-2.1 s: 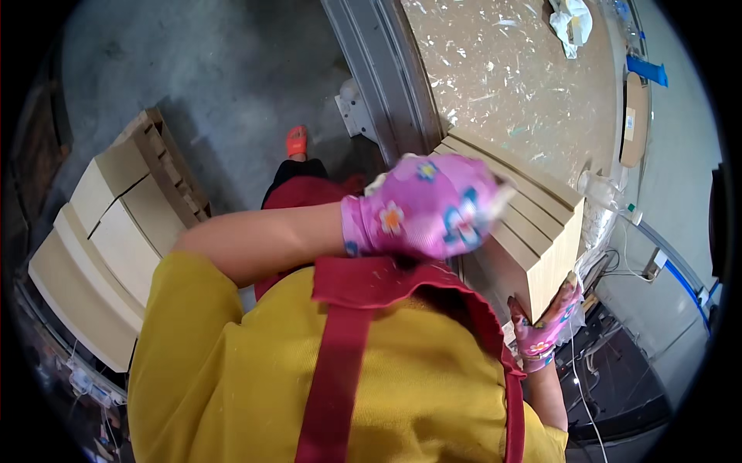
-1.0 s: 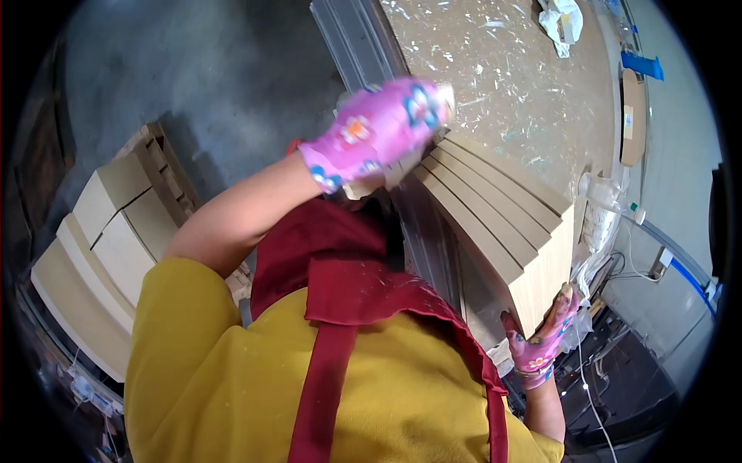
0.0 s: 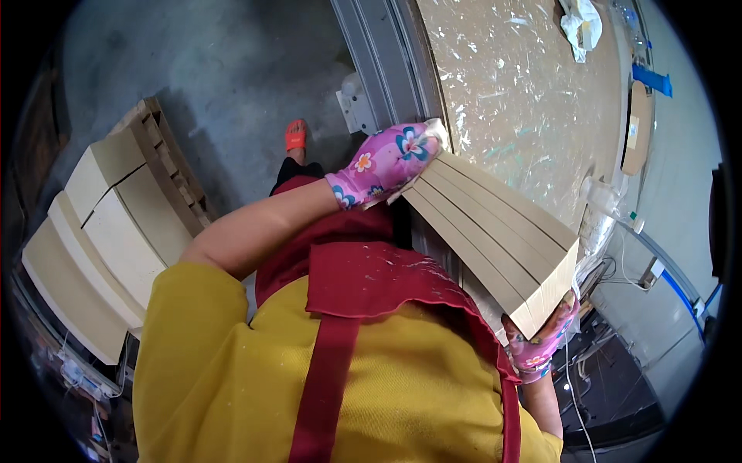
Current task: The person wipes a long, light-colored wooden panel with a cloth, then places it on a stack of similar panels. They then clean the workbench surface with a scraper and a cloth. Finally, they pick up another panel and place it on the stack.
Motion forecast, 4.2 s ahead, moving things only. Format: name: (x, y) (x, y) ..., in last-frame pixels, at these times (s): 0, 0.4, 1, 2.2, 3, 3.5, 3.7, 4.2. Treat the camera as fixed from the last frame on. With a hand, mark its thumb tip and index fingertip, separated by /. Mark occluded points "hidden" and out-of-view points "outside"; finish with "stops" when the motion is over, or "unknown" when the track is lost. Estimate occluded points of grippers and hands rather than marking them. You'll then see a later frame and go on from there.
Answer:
stack of light wooden panels: (510, 249) (505, 244) (561, 232) (510, 241) (510, 245) (504, 250) (521, 256) (521, 277)
cream wiping cloth: (434, 134) (377, 150) (463, 174) (399, 116) (373, 178) (379, 138) (485, 177) (509, 192)
left hand: (438, 150)/(435, 152) (413, 170)/(420, 163) (463, 267)/(494, 221) (406, 160)/(414, 147) (387, 168)/(386, 163) (418, 128)/(417, 123) (529, 278)/(566, 197) (539, 279)/(570, 243)
right hand: (507, 325)/(567, 299) (505, 335)/(567, 304) (510, 330)/(567, 293) (505, 320)/(562, 293) (506, 315)/(567, 289) (504, 311)/(560, 281) (503, 304)/(558, 269) (501, 306)/(557, 271)

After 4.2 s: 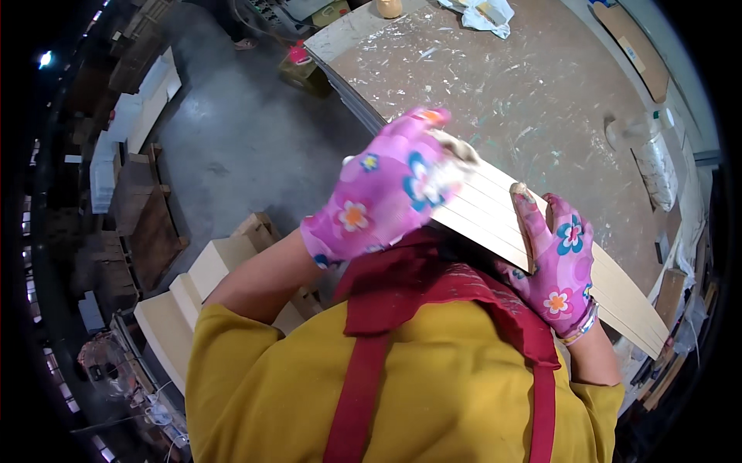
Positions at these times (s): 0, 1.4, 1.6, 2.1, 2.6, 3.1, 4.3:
stack of light wooden panels: (499, 220) (530, 227) (538, 243) (557, 263) (598, 270) (611, 292) (605, 279)
cream wiping cloth: (452, 160) (354, 161) (361, 200) (530, 89) (580, 139) stops
clear plastic bottle with white cap: (635, 131) (635, 131) (635, 131) (635, 131) (635, 131) (633, 111) (543, 96)
left hand: (457, 187)/(460, 144) (359, 123)/(359, 121) (370, 128)/(359, 118) (553, 52)/(544, 37) (547, 51)/(532, 19) (633, 133)/(623, 97) (515, 91)/(529, 71)
right hand: (512, 267)/(525, 192) (565, 285)/(568, 225) (565, 289)/(568, 229) (555, 291)/(561, 236) (560, 269)/(544, 238) (537, 263)/(542, 245) (564, 280)/(557, 232)

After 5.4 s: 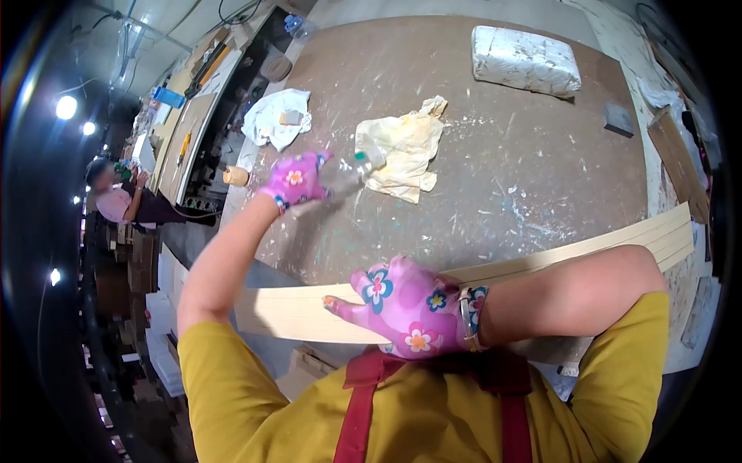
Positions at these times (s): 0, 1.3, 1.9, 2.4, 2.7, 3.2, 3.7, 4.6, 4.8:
stack of light wooden panels: (475, 278) (472, 282) (326, 304) (333, 310) (329, 317) (330, 317) (338, 321) (329, 324) (338, 321)
cream wiping cloth: (402, 148) (402, 148) (192, 252) (235, 280) (226, 278) (239, 273) (242, 274) (214, 282) (255, 260)
clear plastic bottle with white cap: (345, 174) (493, 95) stops
left hand: (327, 193)/(327, 155) (411, 135)/(415, 94) (185, 227)/(175, 200) (249, 290)/(235, 279) (259, 290)/(244, 282) (250, 280)/(239, 270) (254, 289)/(246, 281) (217, 278)/(219, 279) (268, 279)/(258, 269)
right hand: (390, 333)/(336, 300) (372, 348)/(340, 305) (399, 325)/(340, 279) (401, 326)/(347, 280) (393, 329)/(336, 290) (401, 335)/(344, 292) (397, 333)/(342, 283) stops

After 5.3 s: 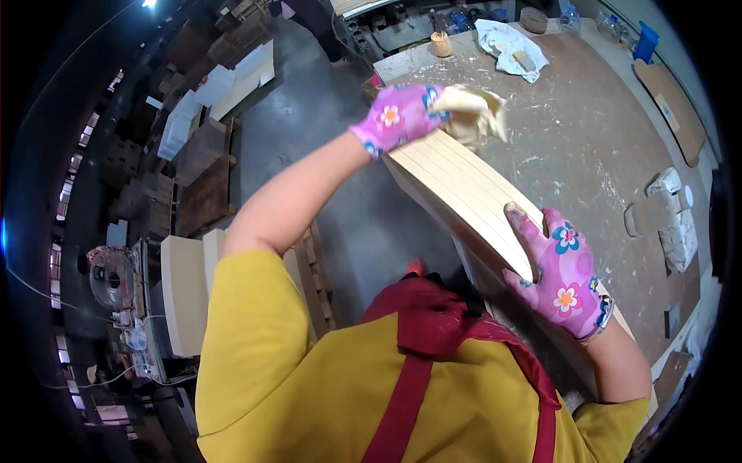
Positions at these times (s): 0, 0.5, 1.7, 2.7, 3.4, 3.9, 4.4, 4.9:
stack of light wooden panels: (487, 214) (483, 214) (531, 275) (535, 278) (513, 233) (506, 258) (476, 235) (475, 209)
cream wiping cloth: (466, 112) (430, 93) (500, 167) (527, 198) (599, 288) (575, 319) (623, 326) (537, 264)
left hand: (450, 117)/(444, 101) (417, 86)/(409, 74) (476, 181)/(472, 159) (492, 230)/(488, 205) (565, 344)/(588, 323) (408, 201)/(460, 153) (415, 217)/(457, 174) (431, 202)/(478, 161)
right hand: (520, 274)/(523, 210) (519, 278)/(523, 212) (560, 363)/(617, 309) (562, 363)/(618, 309) (566, 367)/(591, 326) (586, 352)/(609, 325) (611, 348)/(642, 321) (491, 278)/(492, 244)

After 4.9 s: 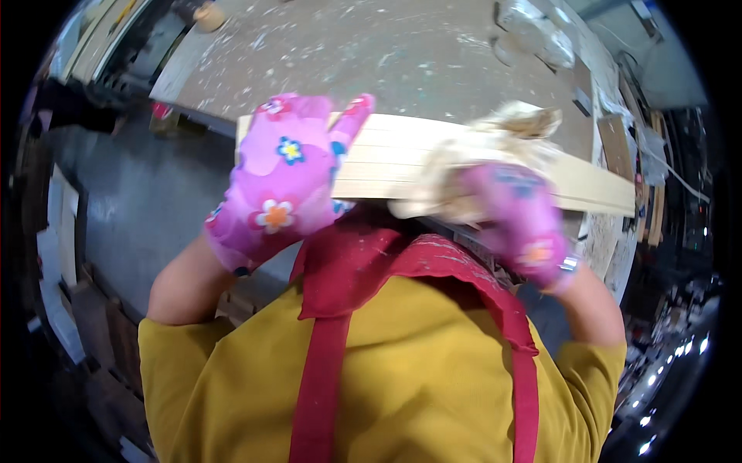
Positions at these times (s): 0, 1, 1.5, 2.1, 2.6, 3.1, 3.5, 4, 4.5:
stack of light wooden panels: (412, 162) (498, 162) (488, 160) (496, 159) (479, 167) (567, 181) (529, 211) (512, 214) (534, 134)
cream wiping cloth: (481, 156) (583, 173) (592, 168) (631, 177) (572, 131) stops
left hand: (348, 191)/(378, 108) (311, 174)/(336, 81) (283, 186)/(305, 87) (271, 187)/(287, 88) (266, 175)/(274, 90) (283, 148)/(265, 93) (263, 143)/(243, 177) (265, 147)/(263, 178) (217, 4)/(221, 15)
right hand: (471, 210)/(453, 181) (571, 196)/(577, 172) (594, 197)/(596, 172) (633, 180)/(632, 173) (631, 165)/(622, 169) (621, 160)/(604, 170) (603, 176)/(595, 187) (598, 186)/(585, 190) (619, 198)/(616, 188)

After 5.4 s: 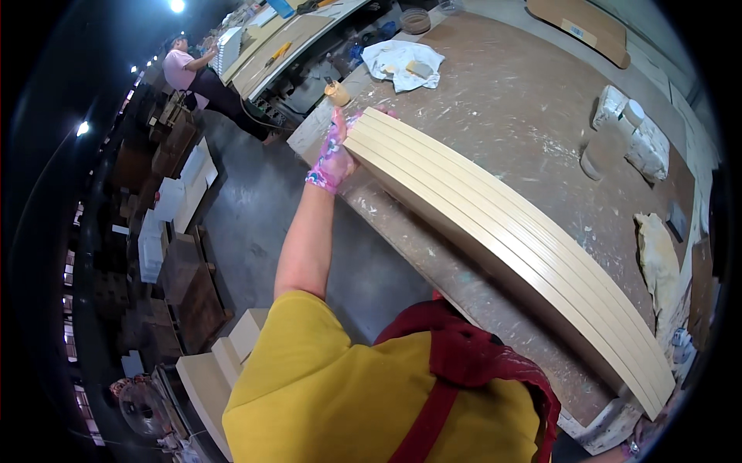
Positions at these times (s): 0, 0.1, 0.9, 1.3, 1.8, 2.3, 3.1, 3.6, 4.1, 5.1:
stack of light wooden panels: (522, 249) (519, 249) (549, 272) (544, 276) (565, 299) (558, 289) (567, 294) (566, 287) (562, 280) (558, 286)
cream wiping cloth: (659, 266) (659, 266) (659, 266) (659, 266) (659, 266) (688, 291) (611, 310) (656, 356) hidden (653, 342)
left hand: (332, 106)/(380, 109) (329, 106)/(383, 108) (328, 106)/(371, 107) (391, 153)/(411, 87) (452, 235)/(497, 172) (463, 239)/(503, 172) (455, 234)/(498, 172) (452, 226)/(508, 172) (458, 230)/(511, 173) (457, 231)/(508, 171)

